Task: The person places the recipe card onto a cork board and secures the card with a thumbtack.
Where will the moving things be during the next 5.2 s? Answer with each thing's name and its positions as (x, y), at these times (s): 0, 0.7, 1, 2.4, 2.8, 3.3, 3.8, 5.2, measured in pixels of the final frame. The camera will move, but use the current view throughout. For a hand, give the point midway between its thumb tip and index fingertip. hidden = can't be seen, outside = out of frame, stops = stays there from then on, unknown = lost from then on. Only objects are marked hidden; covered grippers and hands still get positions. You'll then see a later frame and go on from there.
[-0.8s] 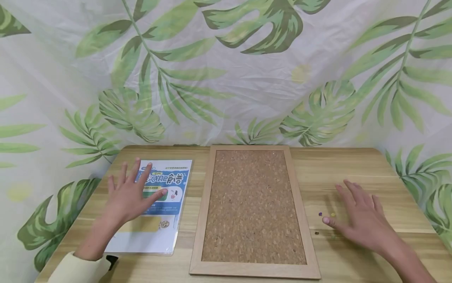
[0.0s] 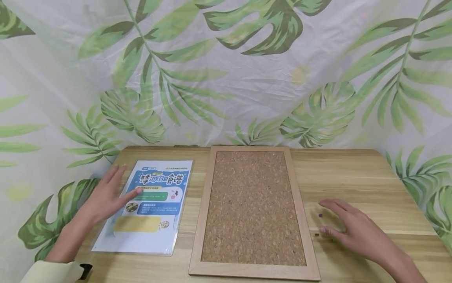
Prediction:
laminated recipe card: (149, 205) (149, 205) (149, 205) (151, 206) (153, 202) (150, 203) (148, 202) (169, 177)
dark thumbtack: (316, 233) (316, 233) (316, 233) (314, 234) (312, 234) (311, 234) (312, 232) (313, 211)
left hand: (127, 176) (113, 182) (110, 186) (114, 195) (115, 192) (113, 192) (110, 190) (123, 162)
right hand: (308, 213) (305, 223) (305, 226) (304, 234) (301, 235) (300, 234) (302, 231) (302, 211)

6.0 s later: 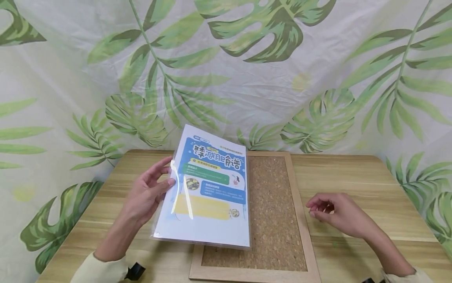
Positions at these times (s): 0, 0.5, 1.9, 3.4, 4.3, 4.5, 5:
laminated recipe card: (209, 186) (228, 199) (242, 219) (253, 217) (254, 213) stops
dark thumbtack: (309, 210) (306, 209) (292, 204) (254, 177) (230, 168) (230, 167) (227, 165)
left hand: (167, 168) (189, 178) (201, 206) (212, 209) (214, 208) stops
right hand: (299, 210) (296, 208) (282, 205) (246, 180) (222, 168) (221, 166) (218, 164)

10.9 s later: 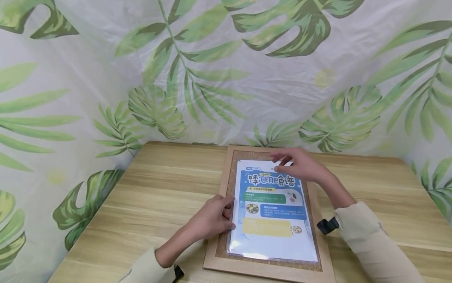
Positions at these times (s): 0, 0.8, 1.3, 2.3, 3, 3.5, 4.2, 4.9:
green thumbtack: (351, 247) (351, 247) (351, 247) (351, 247) (351, 247) (352, 250) (350, 244) (319, 191)
right hand: (263, 163) (297, 179) (310, 193) (333, 230) (338, 242) (338, 248) (337, 241) (309, 191)

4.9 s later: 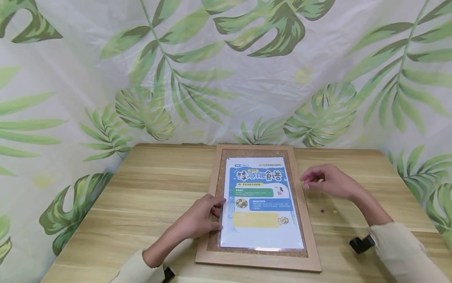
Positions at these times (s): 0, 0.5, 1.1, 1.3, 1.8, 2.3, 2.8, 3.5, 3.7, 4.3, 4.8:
green thumbtack: (303, 183) (290, 158) (284, 157) stops
right hand: (294, 184) (280, 158) (275, 156) (275, 156) (273, 155) (272, 155) (272, 155) (292, 170) (302, 178) (319, 201) (321, 209)

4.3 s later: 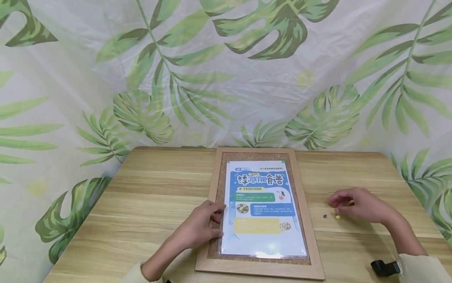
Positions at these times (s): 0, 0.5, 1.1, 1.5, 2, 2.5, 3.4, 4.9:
yellow thumbtack: (338, 216) (338, 216) (337, 217) (335, 217) (329, 213) (305, 214) (247, 236) (222, 249)
left hand: (217, 218) (217, 218) (216, 219) (217, 219) (216, 220) (217, 214) (217, 209) (216, 207)
right hand: (321, 206) (324, 215) (323, 217) (323, 217) (317, 213) (294, 214) (239, 237) (214, 246)

